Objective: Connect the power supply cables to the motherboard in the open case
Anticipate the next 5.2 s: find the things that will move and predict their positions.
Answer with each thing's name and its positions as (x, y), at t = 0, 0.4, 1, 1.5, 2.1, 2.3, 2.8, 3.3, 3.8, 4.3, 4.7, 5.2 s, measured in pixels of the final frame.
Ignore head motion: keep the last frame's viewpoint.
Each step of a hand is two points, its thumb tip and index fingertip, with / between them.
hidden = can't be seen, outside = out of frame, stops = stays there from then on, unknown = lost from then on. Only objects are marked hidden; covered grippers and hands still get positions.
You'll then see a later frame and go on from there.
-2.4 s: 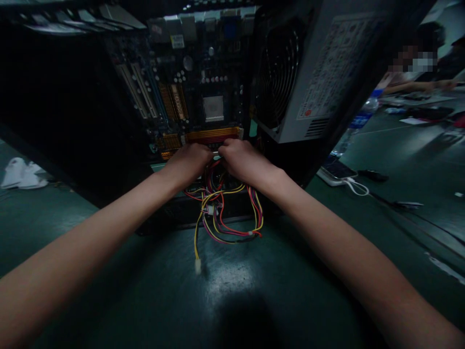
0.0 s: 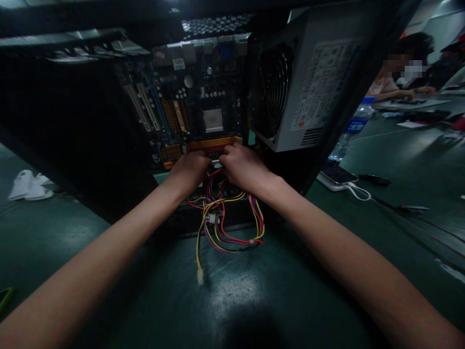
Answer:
right hand: (228, 166)/(225, 168) (229, 170)/(222, 172) (222, 164)/(215, 165) (223, 165)/(217, 165) (220, 164)/(216, 163) (220, 165)/(217, 166) (221, 164)/(217, 164) (220, 164)/(216, 163) (219, 162)/(217, 163) (218, 160)/(215, 161) (233, 162)/(222, 164) (234, 161)/(226, 164)

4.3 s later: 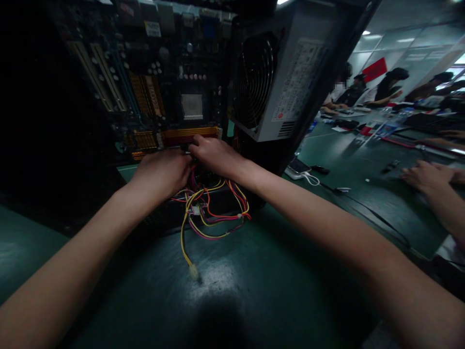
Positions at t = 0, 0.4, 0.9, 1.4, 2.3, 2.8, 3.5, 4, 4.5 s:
multicolored power cable bundle with black connector: (198, 179) (199, 178) (199, 178) (198, 177) (200, 176) (200, 181) (199, 181) (195, 192) (200, 193)
left hand: (190, 167)/(188, 167) (186, 167)/(187, 166) (190, 167)/(186, 167) (189, 166)/(189, 161) (192, 167)/(181, 180) (198, 187)/(200, 187) (176, 189)/(162, 197) (192, 165)/(184, 180) (188, 169)/(187, 169)
right hand: (198, 152)/(193, 153) (212, 154)/(200, 156) (213, 153)/(205, 156) (212, 152)/(207, 156) (198, 137)/(203, 150) (196, 184)/(199, 187) (191, 172)/(198, 177) (181, 187)/(175, 179) (185, 184)/(197, 193)

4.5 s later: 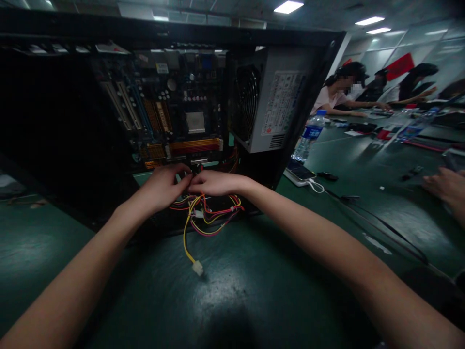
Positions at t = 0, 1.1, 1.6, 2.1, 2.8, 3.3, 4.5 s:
multicolored power cable bundle with black connector: (202, 199) (203, 202) (204, 200) (205, 201) (196, 188) (227, 168) (208, 173)
left hand: (191, 177)/(192, 176) (194, 180)/(195, 180) (194, 180)/(196, 182) (194, 180)/(197, 178) (202, 176)/(205, 156) (207, 203)/(215, 195) (197, 172)/(192, 107)
right hand: (189, 190)/(199, 198) (195, 195)/(192, 190) unknown

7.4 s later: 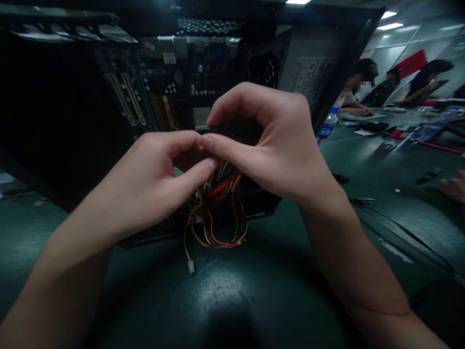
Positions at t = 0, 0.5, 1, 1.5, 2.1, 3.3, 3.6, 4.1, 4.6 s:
multicolored power cable bundle with black connector: (220, 182) (221, 184) (216, 179) (208, 172) (207, 172) (205, 175) (210, 181) (204, 183) (202, 185)
left hand: (216, 166)/(223, 161) (219, 166)/(223, 170) (214, 159)/(226, 162) (203, 143)/(205, 154) (195, 143)/(198, 130) (196, 154)/(209, 151) (199, 165)/(203, 161) (193, 169)/(200, 167) (195, 167)/(201, 166)
right hand: (192, 147)/(211, 135) (194, 142)/(196, 133) (200, 142)/(200, 136) (225, 136)/(186, 130) (218, 134)/(188, 128) (227, 152)/(212, 150) (226, 164)/(220, 165) (216, 169)/(213, 167) (217, 170)/(214, 169)

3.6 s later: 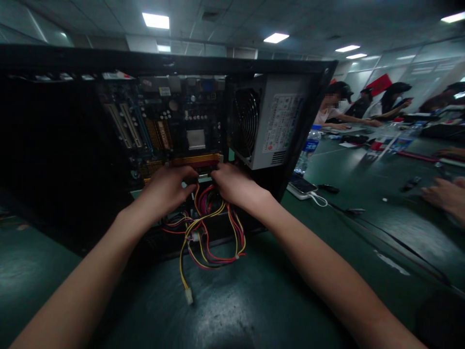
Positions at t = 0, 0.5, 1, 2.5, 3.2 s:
multicolored power cable bundle with black connector: (206, 199) (200, 200) (198, 203) (197, 201) (194, 199)
right hand: (221, 181)/(215, 182) (211, 186)/(209, 184) (212, 187)/(209, 186) (211, 186)/(207, 185) (205, 182)/(204, 181)

